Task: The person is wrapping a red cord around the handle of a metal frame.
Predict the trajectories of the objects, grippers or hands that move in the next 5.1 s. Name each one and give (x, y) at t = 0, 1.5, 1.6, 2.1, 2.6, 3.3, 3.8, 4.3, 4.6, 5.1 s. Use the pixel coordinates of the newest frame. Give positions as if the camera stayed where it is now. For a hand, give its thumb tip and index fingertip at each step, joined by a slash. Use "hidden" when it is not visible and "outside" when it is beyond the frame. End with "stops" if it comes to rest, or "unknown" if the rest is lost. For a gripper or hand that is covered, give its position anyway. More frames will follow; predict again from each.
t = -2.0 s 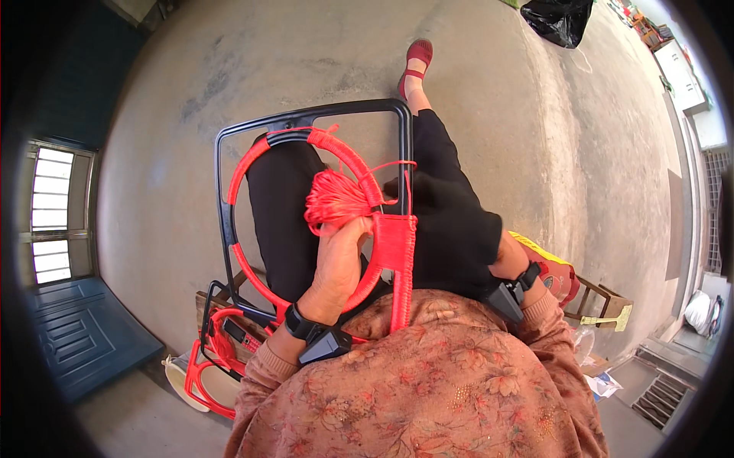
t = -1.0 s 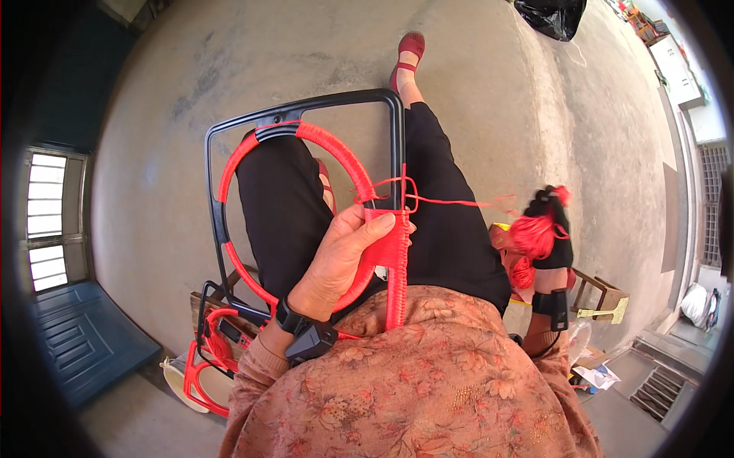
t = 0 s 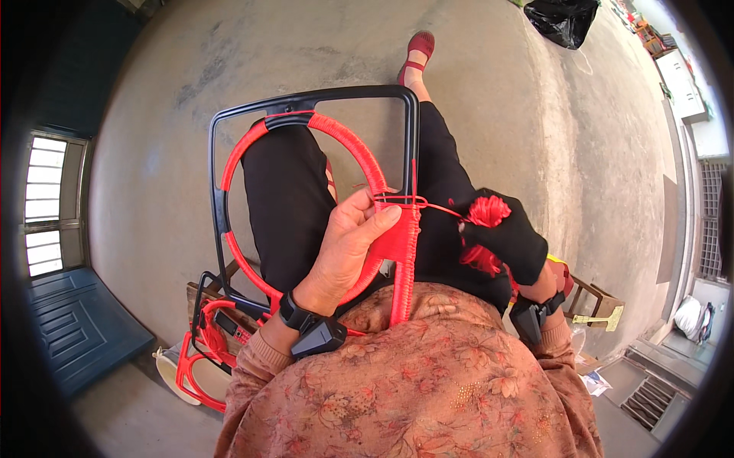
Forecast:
bundle of red cord: (486, 227) (452, 214) (450, 213) (447, 211) (440, 219) (446, 212) (441, 208) (452, 242) (460, 233) (466, 218)
left hand: (395, 209)/(404, 196) (390, 198)/(405, 203) (389, 201)/(404, 208) (393, 207)/(411, 215) (404, 204)/(418, 213) (409, 215)/(413, 219) (401, 203)/(413, 214) (405, 209)/(411, 204) (398, 209)/(401, 198) (385, 203)/(390, 205)
right hand: (480, 241)/(490, 219) (421, 223)/(424, 206) (421, 223)/(424, 208) (437, 210)/(426, 172) (435, 210)/(426, 188) (425, 194)/(420, 190) (423, 208)/(418, 187) (487, 264)/(475, 256) (471, 245)/(461, 235) (445, 195)/(445, 193)

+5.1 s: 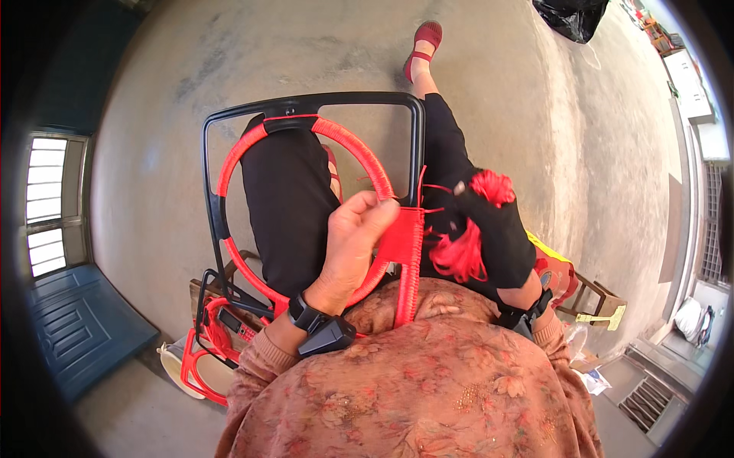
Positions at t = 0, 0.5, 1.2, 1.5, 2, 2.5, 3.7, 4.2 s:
bundle of red cord: (475, 222) (446, 226) (583, 245) (596, 249) (579, 233) (407, 229) (560, 221) (458, 215)
left hand: (391, 206)/(396, 207) (381, 206)/(386, 216) (400, 211)/(412, 213) (409, 216)/(419, 216) (367, 183)/(389, 187) (344, 192)/(347, 185) (374, 199)/(383, 190) (363, 190)/(378, 187)
right hand: (454, 198)/(454, 195) (418, 210)/(423, 217) (599, 225)/(588, 229) (620, 227)/(609, 227) (580, 239)/(573, 231) (384, 199)/(396, 144) (571, 205)/(563, 206) (446, 200)/(429, 179)

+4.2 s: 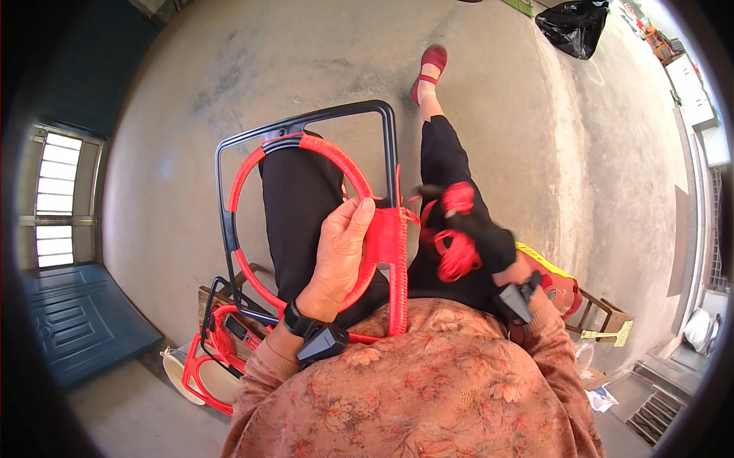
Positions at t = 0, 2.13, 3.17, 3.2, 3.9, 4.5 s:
bundle of red cord: (458, 229) (375, 182) (440, 208) (438, 211) (465, 199) (462, 229)
left hand: (366, 203)/(380, 201) (371, 206)/(352, 175) (394, 216)/(401, 192) (395, 219)/(403, 195) (400, 216)/(406, 199) (397, 222)/(407, 214)
right hand: (445, 214)/(430, 195) (410, 204)/(389, 187) (459, 219)/(452, 197) (456, 223)/(449, 202) (479, 200)/(471, 185) (451, 239)/(448, 217)

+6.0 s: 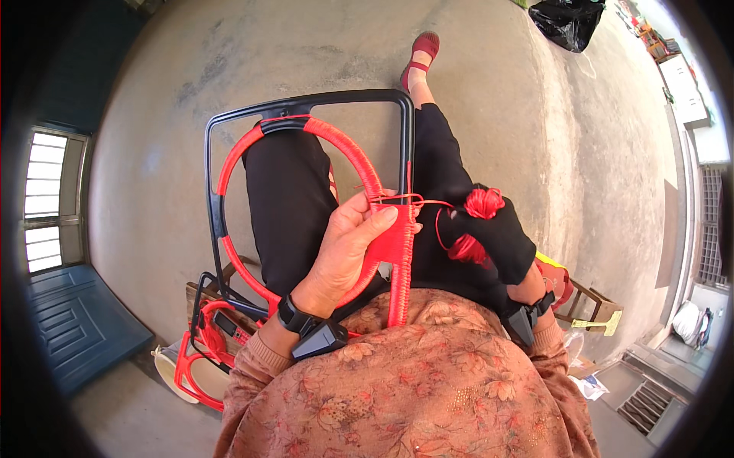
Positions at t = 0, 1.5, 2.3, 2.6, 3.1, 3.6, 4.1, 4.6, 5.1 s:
bundle of red cord: (476, 223) (471, 250) (362, 218) (452, 207) (513, 218) (452, 212) (452, 225) (460, 201) (448, 211)
left hand: (393, 210)/(402, 197) (363, 183)/(388, 190) (387, 236)/(367, 212) (357, 207)/(342, 181) (366, 200)/(355, 179) (377, 200)/(362, 169) (375, 200)/(383, 195) (374, 202)/(387, 193) (385, 203)/(403, 194)
right hand: (455, 218)/(454, 205) (497, 277)/(495, 246) (408, 227)/(407, 169) (449, 216)/(457, 185) (509, 198)/(504, 191) (429, 210)/(420, 182) (438, 195)/(429, 197) (431, 187)/(427, 172) (419, 207)/(420, 193)

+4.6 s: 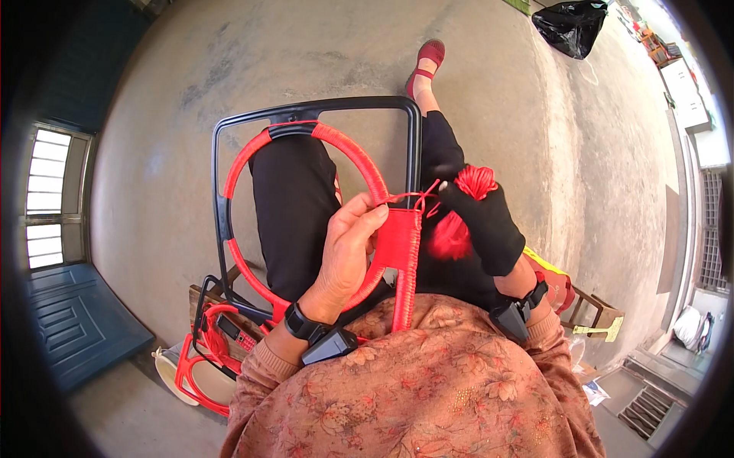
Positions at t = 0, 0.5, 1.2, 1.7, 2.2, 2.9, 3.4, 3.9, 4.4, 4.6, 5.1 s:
bundle of red cord: (463, 208) (452, 218) (462, 206) (466, 197) (471, 226) (504, 234) (467, 228) (445, 219) stops
left hand: (379, 208)/(392, 200) (391, 210)/(408, 201) (401, 211)/(413, 205) (401, 211)/(416, 197) (389, 201)/(404, 199) (390, 201)/(407, 200) (370, 199)/(390, 209) (388, 223)/(379, 216) (386, 217)/(382, 212) (383, 212)/(385, 204) (379, 203)/(381, 199)
right hand: (435, 195)/(432, 179) (424, 214)/(425, 200) (431, 199)/(433, 186) (438, 186)/(441, 177) (447, 222)/(448, 213) (487, 225)/(486, 224) (467, 230)/(458, 213) (417, 205)/(420, 207) (418, 212)/(421, 212) (421, 221)/(421, 217) (434, 242)/(428, 228)

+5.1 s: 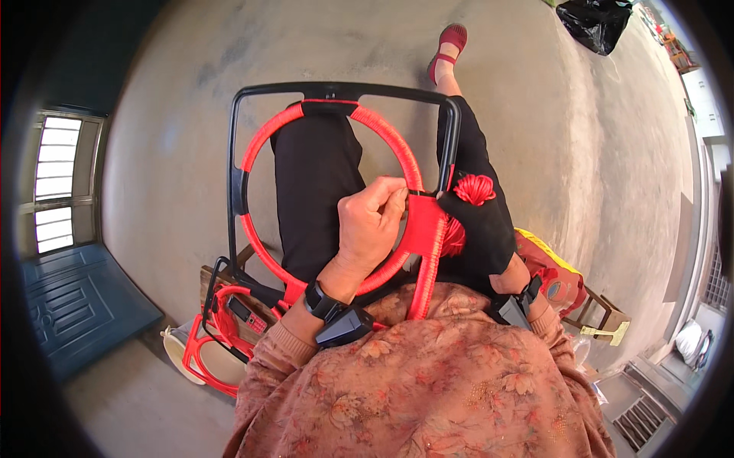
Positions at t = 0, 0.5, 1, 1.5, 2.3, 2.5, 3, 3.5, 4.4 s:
bundle of red cord: (466, 208) (494, 220) (513, 217) (536, 169) (363, 183) (363, 182) (500, 179) (552, 190) (473, 232)
left hand: (401, 190)/(403, 186) (424, 202)/(430, 197) (427, 203)/(427, 194) (398, 185)/(407, 171) (391, 207)/(398, 188) (394, 210)/(399, 192) (392, 195)/(400, 176) (419, 200)/(426, 169) (414, 200)/(425, 189)
right hand: (452, 232)/(447, 218) (490, 204)/(473, 195) (519, 183)/(513, 196) (554, 152)/(549, 137) (438, 190)/(429, 164) (453, 161)/(455, 130) (527, 176)/(515, 156) (546, 197)/(572, 166) (461, 244)/(456, 208)

